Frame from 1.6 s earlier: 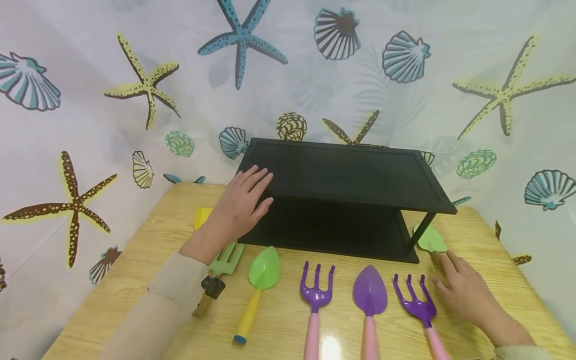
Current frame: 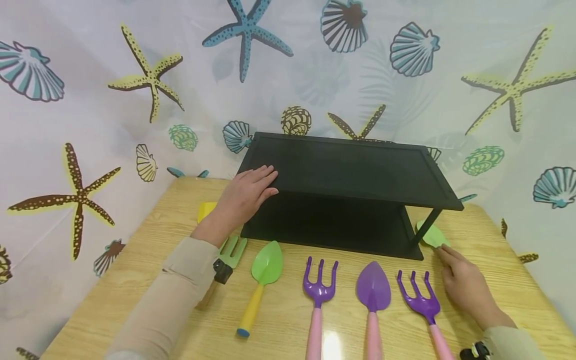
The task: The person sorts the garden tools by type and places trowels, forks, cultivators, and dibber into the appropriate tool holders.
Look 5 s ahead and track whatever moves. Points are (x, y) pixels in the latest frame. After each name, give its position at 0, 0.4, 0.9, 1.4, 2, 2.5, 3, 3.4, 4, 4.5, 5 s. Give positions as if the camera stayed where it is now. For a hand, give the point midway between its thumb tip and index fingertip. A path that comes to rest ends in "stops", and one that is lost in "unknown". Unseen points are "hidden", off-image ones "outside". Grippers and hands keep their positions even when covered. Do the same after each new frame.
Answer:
light green trowel with wooden handle: (441, 246) (443, 242) (454, 230) (468, 207) (468, 177) (435, 170) (419, 169) stops
right hand: (436, 252) (440, 248) (450, 239) (463, 218) (463, 188) (432, 181) (413, 179) (409, 178) (418, 180) (439, 196) (447, 228)

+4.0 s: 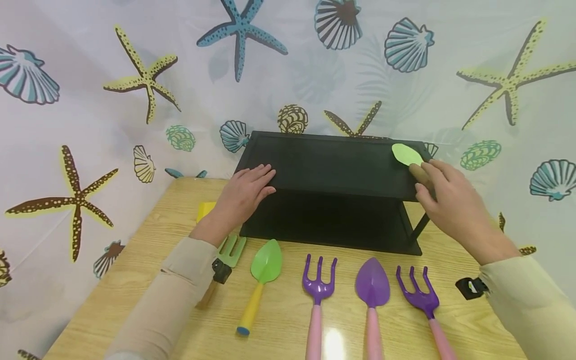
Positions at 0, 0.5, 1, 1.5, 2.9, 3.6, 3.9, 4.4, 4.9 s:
purple cultivator with pink handle: (430, 315) (430, 315) (430, 315) (430, 315) (432, 314) (432, 308) (436, 299) (423, 277) (412, 252)
right hand: (415, 176) (435, 192) (444, 224) (445, 268) (424, 325) (432, 320) (432, 311) (424, 287) (414, 263)

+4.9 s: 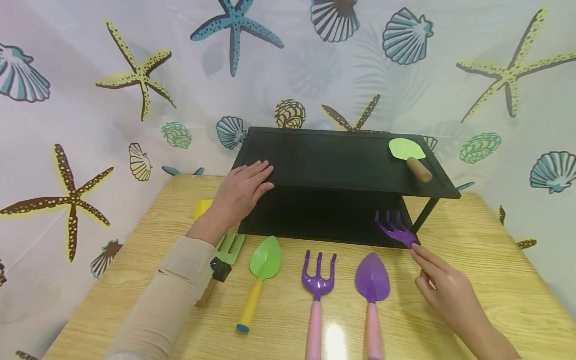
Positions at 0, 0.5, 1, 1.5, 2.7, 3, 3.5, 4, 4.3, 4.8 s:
purple cultivator with pink handle: (411, 248) (404, 230) (398, 223) (391, 215) stops
right hand: (413, 259) (402, 242) (396, 232) (388, 223) (381, 222) (387, 226) (398, 243) (396, 259) (387, 273) (370, 297)

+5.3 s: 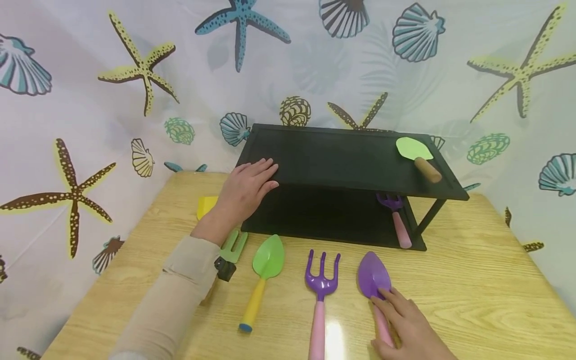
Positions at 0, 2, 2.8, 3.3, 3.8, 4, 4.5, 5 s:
purple trowel with pink handle: (377, 302) (390, 284) (391, 255) (388, 243) (383, 214) (381, 201) (372, 180) (369, 161)
right hand: (369, 311) (396, 298) (402, 273) (399, 262) (392, 233) (387, 219) (376, 195) (366, 171)

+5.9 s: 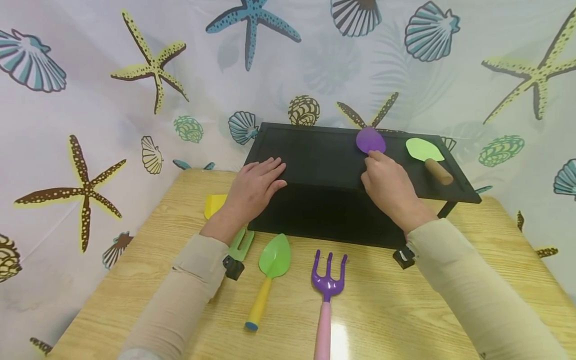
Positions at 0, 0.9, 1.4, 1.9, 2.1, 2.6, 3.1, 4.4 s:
right hand: (366, 169) (361, 167) (382, 161) (447, 160) (466, 164) (441, 187) (436, 183) unknown

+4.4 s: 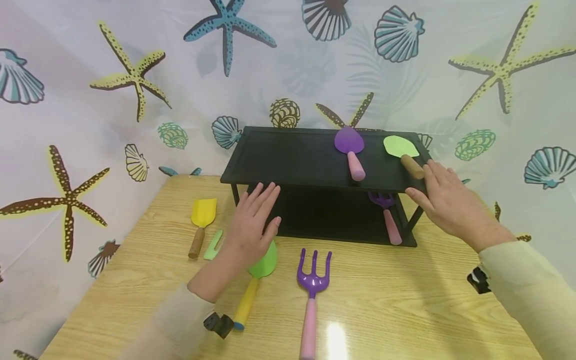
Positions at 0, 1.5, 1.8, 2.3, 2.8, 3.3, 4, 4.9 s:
purple fork with pink handle: (312, 295) (312, 295) (312, 295) (313, 293) (314, 292) (315, 288) (319, 251) (323, 219)
left hand: (281, 202) (331, 314) (332, 322) (325, 319) (313, 309) (313, 301) (316, 262) (324, 229)

